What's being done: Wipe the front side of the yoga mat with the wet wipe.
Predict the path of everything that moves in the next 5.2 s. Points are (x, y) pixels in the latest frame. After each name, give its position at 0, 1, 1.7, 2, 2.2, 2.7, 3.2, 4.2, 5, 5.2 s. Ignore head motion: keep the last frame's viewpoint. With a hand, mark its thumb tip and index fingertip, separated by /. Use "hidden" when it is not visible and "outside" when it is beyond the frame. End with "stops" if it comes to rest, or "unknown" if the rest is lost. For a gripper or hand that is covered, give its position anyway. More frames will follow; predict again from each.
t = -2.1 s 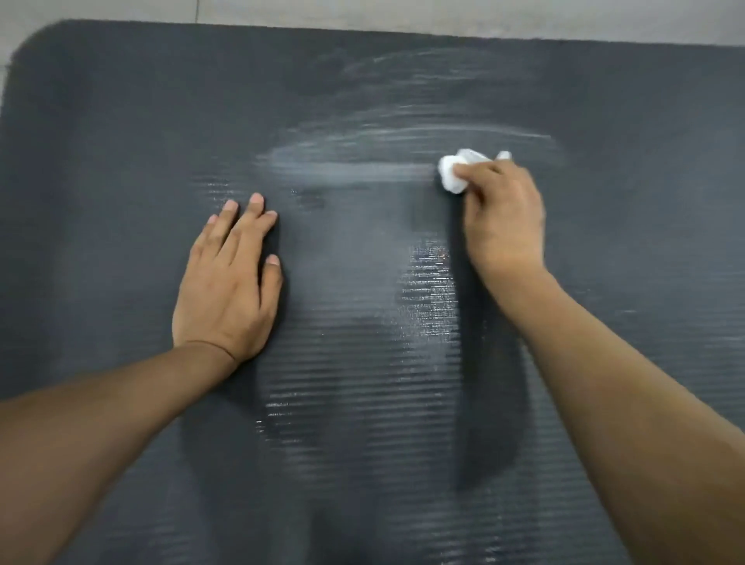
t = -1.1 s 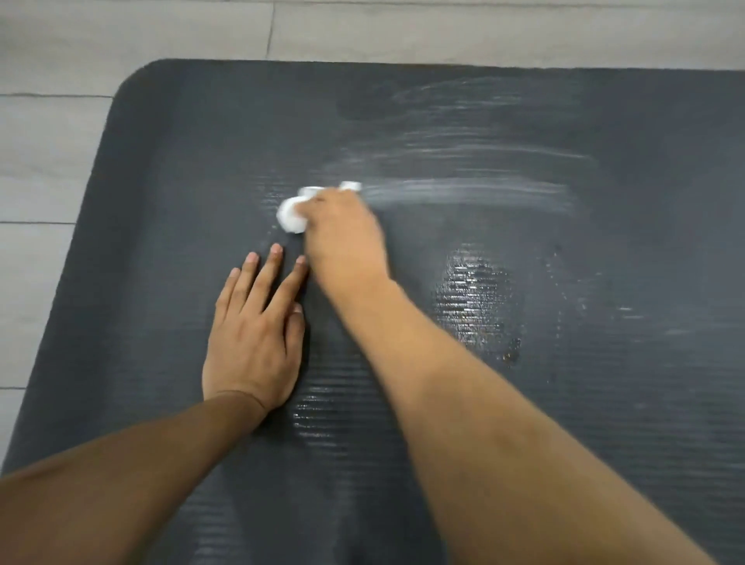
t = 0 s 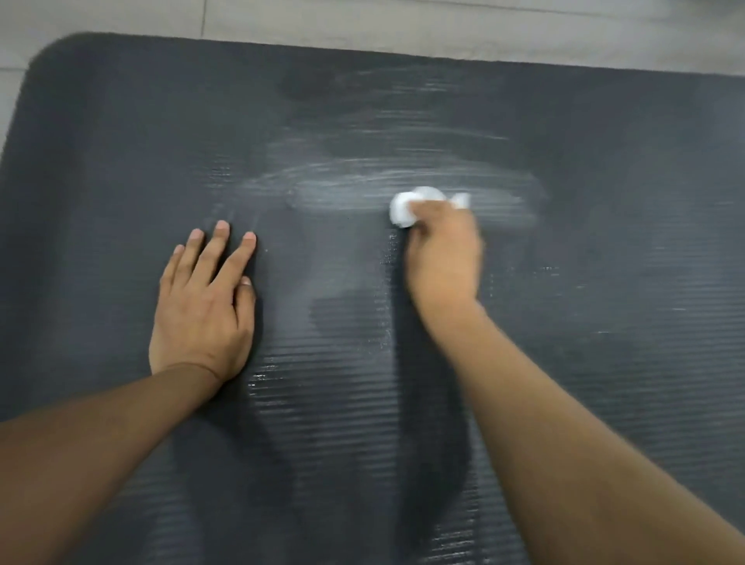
crumpled white wet wipe: (416, 202) (490, 250) (524, 254) (523, 255) (519, 254) (257, 330) (321, 326) (510, 352) (527, 349) (553, 359)
left hand: (241, 277)/(241, 234) (238, 277)/(241, 235) (321, 424)/(289, 353) outside/(273, 429) outside/(275, 424) (321, 560)/(281, 419) (321, 564)/(276, 421) outside/(283, 505) outside/(286, 510) outside/(286, 508)
right hand: (422, 237)/(405, 234) (500, 276)/(485, 256) (544, 277)/(530, 256) (547, 276)/(532, 257) (539, 274)/(532, 257) (280, 348)/(263, 347) (338, 354)/(325, 361) (514, 381)/(507, 373) (530, 388)/(512, 375) (549, 382)/(528, 378)

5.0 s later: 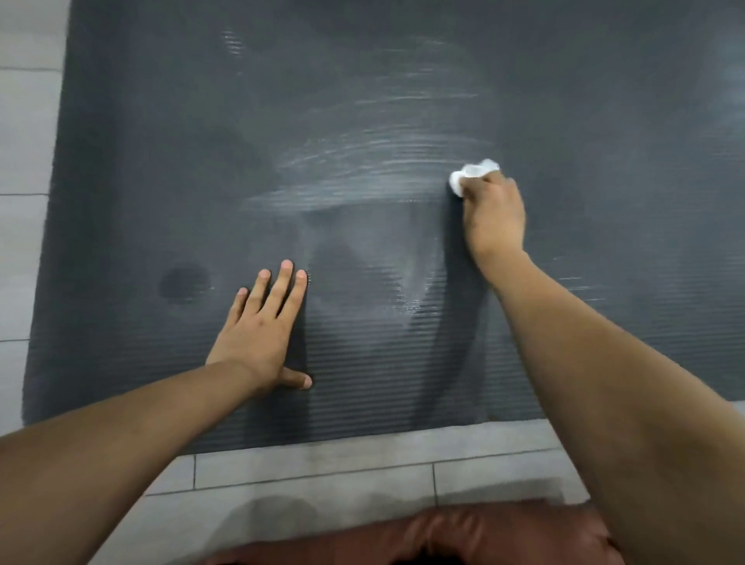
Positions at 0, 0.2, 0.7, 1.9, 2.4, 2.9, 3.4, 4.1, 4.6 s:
crumpled white wet wipe: (470, 175) (490, 182) (452, 209) (354, 304) (308, 373) (475, 336) (549, 336) (574, 176) (587, 143)
left hand: (317, 380)/(298, 266) (317, 380)/(298, 264) (317, 380)/(300, 265) (303, 399)/(266, 325) (296, 400)/(265, 326) (304, 400)/(267, 323) (346, 374)/(327, 307) (377, 322)/(366, 250) (375, 320)/(365, 249)
right hand: (472, 204)/(460, 199) (486, 200)/(472, 202) (452, 235)/(444, 228) (362, 326)/(353, 316) (317, 404)/(307, 394) (484, 354)/(479, 337) (551, 354)/(549, 341) (590, 185)/(586, 184) (607, 149)/(603, 148)

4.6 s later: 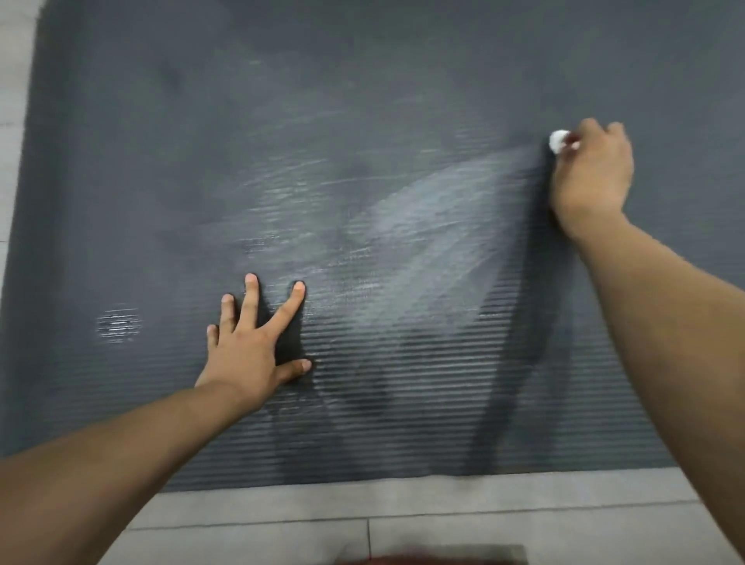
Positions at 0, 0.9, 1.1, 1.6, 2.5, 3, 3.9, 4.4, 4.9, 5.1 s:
crumpled white wet wipe: (561, 141) (236, 221) (217, 135) outside outside outside (68, 22) (286, 12) stops
left hand: (311, 356)/(296, 281) (127, 245)/(133, 214) (123, 135)/(107, 96) (127, 116)/(111, 78) (133, 126)/(118, 87) (134, 122)/(120, 84) (125, 116)/(114, 85) (129, 118)/(116, 83) (118, 140)/(105, 98) (114, 210)/(98, 157)
right hand: (584, 147)/(583, 146) (238, 219)/(242, 223) (219, 132)/(218, 134) outside outside outside (85, 30)/(74, 33) (290, 27)/(288, 17) stops

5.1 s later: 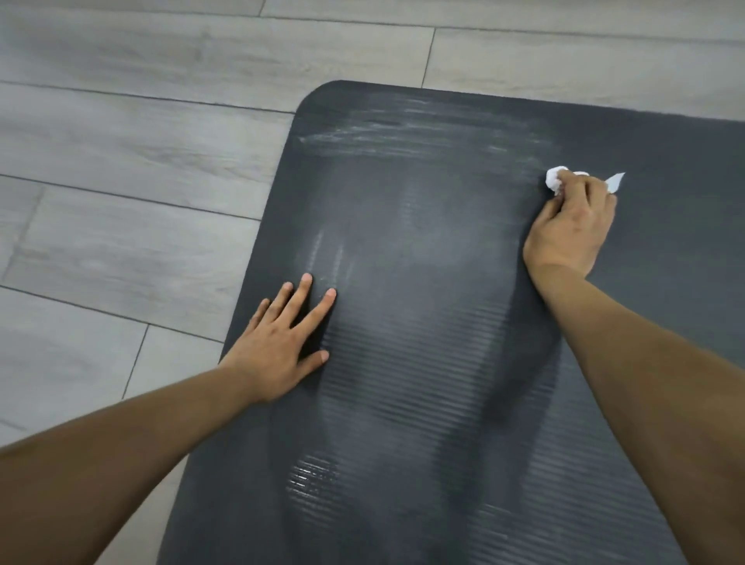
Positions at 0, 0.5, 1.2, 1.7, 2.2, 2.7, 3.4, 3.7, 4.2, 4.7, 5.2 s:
crumpled white wet wipe: (567, 178) (561, 179) (293, 165) (327, 183) (511, 226) (275, 233) (288, 159) (274, 219) (315, 216) (511, 252) (318, 262)
left hand: (330, 352)/(328, 292) (314, 343)/(325, 273) (310, 333)/(324, 276) (310, 336)/(326, 273) (268, 352)/(277, 298) (273, 344)/(280, 293) (270, 362)/(272, 282) (272, 362)/(275, 281) (275, 366)/(280, 282) (275, 367)/(283, 281) (256, 376)/(269, 338)
right hand: (566, 204)/(560, 184) (566, 196)/(556, 181) (306, 182)/(304, 183) (345, 204)/(341, 197) (527, 248)/(517, 235) (294, 250)/(288, 245) (310, 169)/(298, 170) (286, 232)/(278, 230) (322, 233)/(313, 230) (520, 278)/(503, 269) (332, 281)/(326, 274)

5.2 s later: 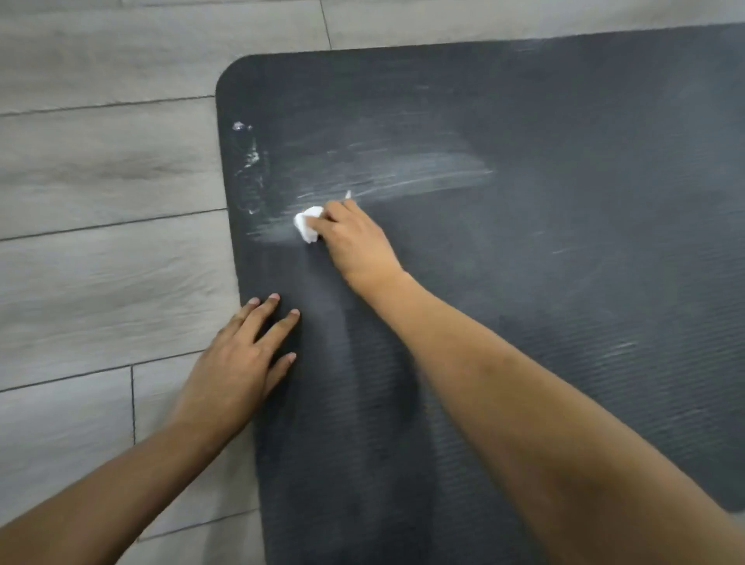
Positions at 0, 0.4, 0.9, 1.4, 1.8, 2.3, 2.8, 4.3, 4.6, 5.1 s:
crumpled white wet wipe: (311, 221) (382, 202) (499, 204) (486, 210) (260, 302) (411, 260) (526, 259) (462, 329) (299, 424) (261, 402)
left hand: (296, 353)/(287, 316) (294, 381)/(289, 348) (327, 505)/(303, 390) (331, 481)/(311, 381) (334, 476)/(311, 382) (336, 477)/(310, 378) (334, 482)/(309, 379) (310, 501)/(310, 445) (298, 490)/(309, 441) (258, 435)/(248, 417)
right hand: (332, 234)/(320, 232) (399, 228)/(383, 221) (520, 223)/(496, 218) (505, 230)/(484, 222) (288, 319)/(271, 310) (427, 285)/(414, 273) (551, 285)/(529, 276) (477, 352)/(463, 343) (312, 438)/(297, 424) (275, 416)/(253, 404)

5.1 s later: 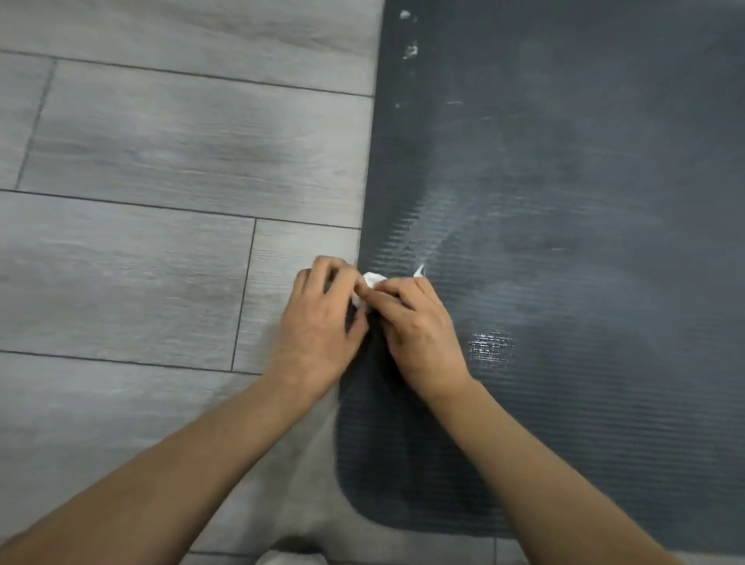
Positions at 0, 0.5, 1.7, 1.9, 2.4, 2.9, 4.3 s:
crumpled white wet wipe: (374, 283) (405, 98) (499, 330) (658, 340) (633, 304) (372, 390) (423, 464)
left hand: (361, 314)/(358, 293) (393, 344)/(392, 304) (369, 389)/(373, 337) (375, 384)/(379, 335) (361, 398)/(378, 333) (340, 387)/(366, 329) (362, 400)/(388, 361)
right hand: (383, 301)/(366, 282) (424, 99)/(415, 108) (523, 357)/(514, 339) (690, 364)/(670, 344) (655, 325)/(639, 313) (386, 421)/(377, 410) (439, 492)/(439, 473)

